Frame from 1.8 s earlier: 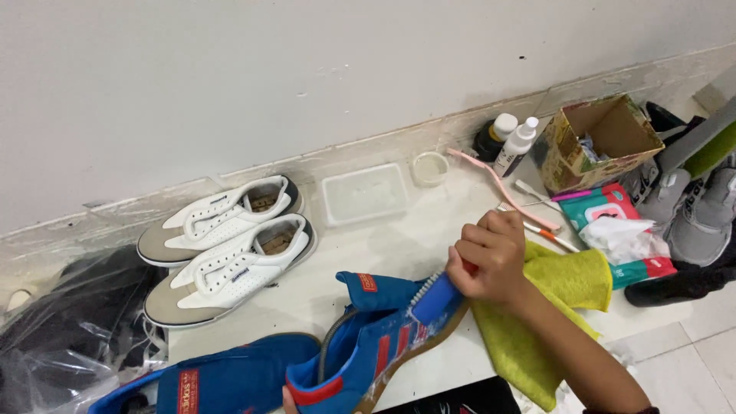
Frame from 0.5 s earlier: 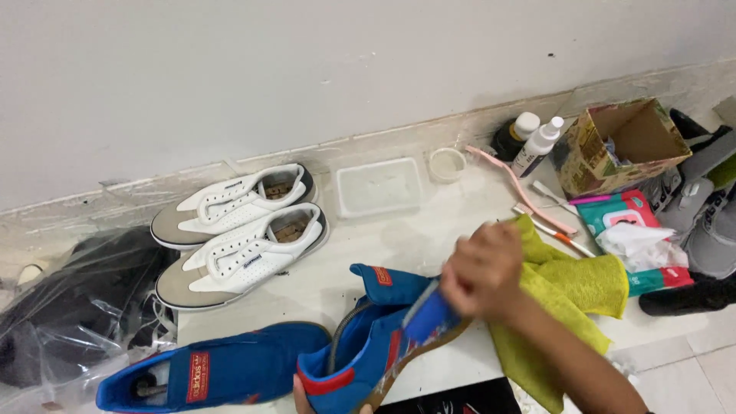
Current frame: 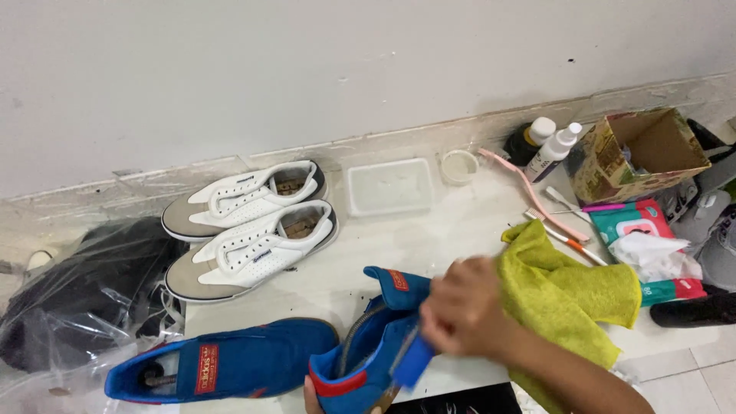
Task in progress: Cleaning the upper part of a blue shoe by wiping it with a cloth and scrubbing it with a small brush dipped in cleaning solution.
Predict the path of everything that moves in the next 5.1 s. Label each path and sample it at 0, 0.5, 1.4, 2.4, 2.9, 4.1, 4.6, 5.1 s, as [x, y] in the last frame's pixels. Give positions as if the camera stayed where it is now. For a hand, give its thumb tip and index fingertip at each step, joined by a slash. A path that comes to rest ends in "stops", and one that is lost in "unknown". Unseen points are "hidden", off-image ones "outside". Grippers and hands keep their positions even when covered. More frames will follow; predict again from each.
blue sneaker with red stripes: [384, 338] [377, 334] [380, 338] [381, 334] [381, 333] [380, 334] [367, 332] [364, 336]
blue and red scrub brush: [419, 352] [402, 343] [411, 338] [490, 237] stops
yellow-green cloth: [563, 301] [563, 301] [563, 301] [551, 325] [570, 323] [469, 319] [441, 324] [442, 316]
left hand: [390, 386]/[314, 374] [380, 398]/[318, 369] [377, 394]/[313, 366] unknown
right hand: [432, 297]/[441, 310] [413, 301]/[422, 312] [423, 292]/[435, 303] [502, 256]/[512, 226] [562, 323]/[583, 302] [464, 282]/[463, 255] [420, 377]/[422, 333] [415, 327]/[408, 292]

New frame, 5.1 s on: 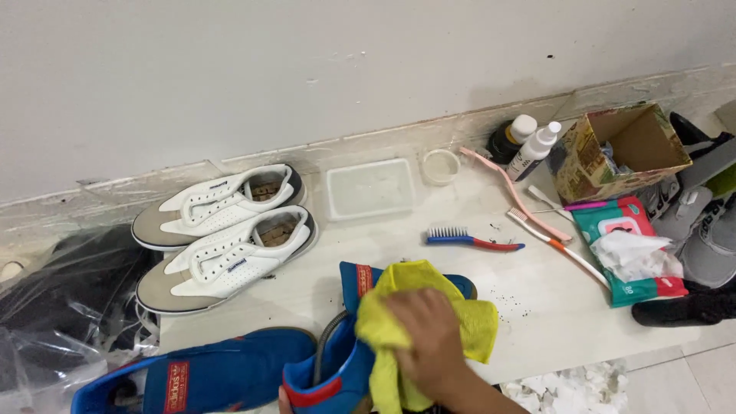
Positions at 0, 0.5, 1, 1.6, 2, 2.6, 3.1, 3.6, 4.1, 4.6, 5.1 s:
blue sneaker with red stripes: [351, 343] [352, 336] [371, 334] [373, 336] [374, 336] [374, 336] [378, 338] [394, 353] [412, 355] [411, 354] [404, 358]
yellow-green cloth: [421, 324] [403, 337] [438, 344] [461, 358] [468, 360] [543, 348] [583, 329] stops
left hand: [351, 378]/[295, 381] [348, 402]/[288, 380] [352, 405]/[283, 372] [349, 408]/[284, 376] [350, 404]/[284, 372] [349, 403]/[285, 371] [350, 405]/[285, 373] [338, 405]/[328, 377] [359, 410]/[359, 385] [356, 386]/[367, 378] [364, 410]/[357, 380]
right hand: [397, 335]/[388, 300] [342, 389]/[343, 356] [419, 368]/[428, 345] [427, 383]/[412, 360] [423, 371]/[419, 348] [522, 367]/[512, 329] [428, 360]/[448, 302] [434, 380]/[436, 333] [444, 361]/[424, 340] [415, 354]/[398, 328] [412, 381]/[390, 340]

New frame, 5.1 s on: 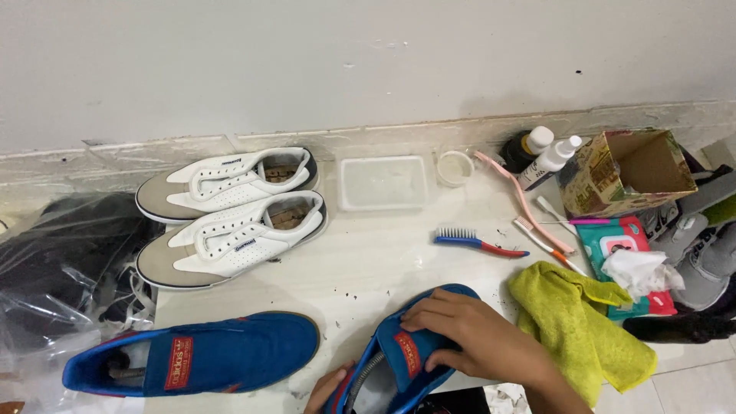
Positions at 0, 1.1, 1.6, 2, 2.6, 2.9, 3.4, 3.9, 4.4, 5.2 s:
blue sneaker with red stripes: [405, 348] [415, 348] [405, 331] [406, 329] [407, 326] [409, 326] [409, 332] [392, 336] [382, 335] [374, 334]
blue and red scrub brush: [481, 244] [481, 244] [482, 249] [496, 200] [476, 162] [477, 162] [424, 191] [408, 185] [460, 215] [444, 312]
left hand: [353, 397]/[348, 368] outside/[425, 408] [395, 398]/[408, 391] [413, 375]/[427, 354] [424, 365]/[400, 323] [414, 374]/[411, 338] [406, 387]/[425, 358] [390, 370]/[365, 345] [395, 369]/[342, 328] [379, 386]/[348, 342]
right hand: [426, 371]/[406, 329] [465, 343]/[445, 310] [495, 260]/[489, 251] [504, 209]/[505, 183] [487, 165]/[496, 162] [495, 167]/[498, 163] [434, 196]/[434, 183] [420, 194]/[418, 174] [464, 207]/[457, 214] [431, 285]/[449, 287]

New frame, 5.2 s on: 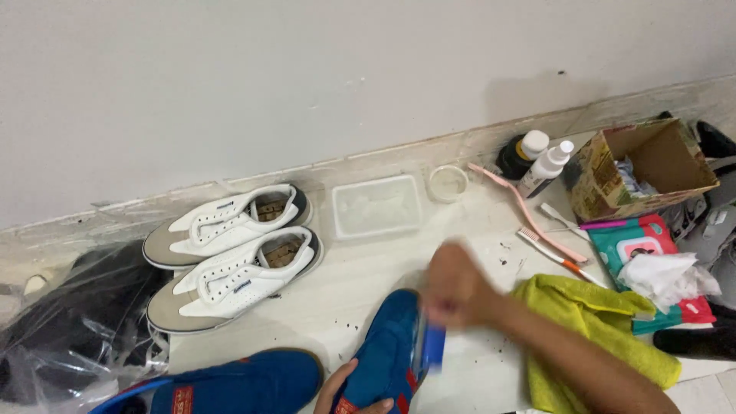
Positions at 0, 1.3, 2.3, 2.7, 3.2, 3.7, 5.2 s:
blue sneaker with red stripes: [384, 354] [389, 355] [385, 355] [388, 356] [392, 354] [396, 355] [400, 357]
blue and red scrub brush: [435, 336] [424, 296] [436, 338] [431, 308] [420, 310] [428, 284] [420, 316]
left hand: [391, 407]/[359, 363] [395, 407]/[362, 362] [387, 408]/[357, 362] [397, 406]/[366, 362] [400, 409]/[368, 364] [407, 407]/[374, 364] [414, 407]/[379, 368]
right hand: [421, 307]/[439, 309] [418, 271]/[431, 280] [429, 297]/[442, 302] [425, 272]/[440, 282] [424, 272]/[440, 284] [429, 256]/[442, 269] [426, 279]/[436, 290]

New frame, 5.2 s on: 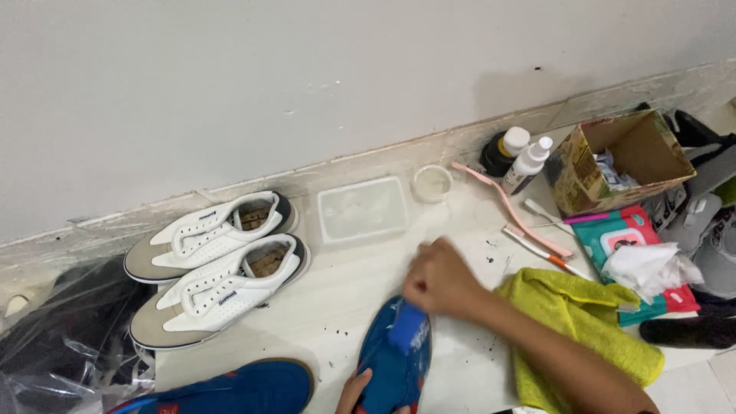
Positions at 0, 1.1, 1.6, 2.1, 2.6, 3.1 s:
blue and red scrub brush: [412, 316] [424, 325] [430, 302] [433, 375] [417, 302] [414, 291]
left hand: [409, 408]/[373, 370] outside/[369, 371] outside/[369, 370] outside/[366, 370] [399, 413]/[369, 370] [384, 385]/[379, 364]
right hand: [416, 278]/[426, 289] [410, 287]/[427, 295] [418, 280]/[436, 288] [417, 325]/[429, 326] [420, 269]/[433, 280] [420, 270]/[431, 280]

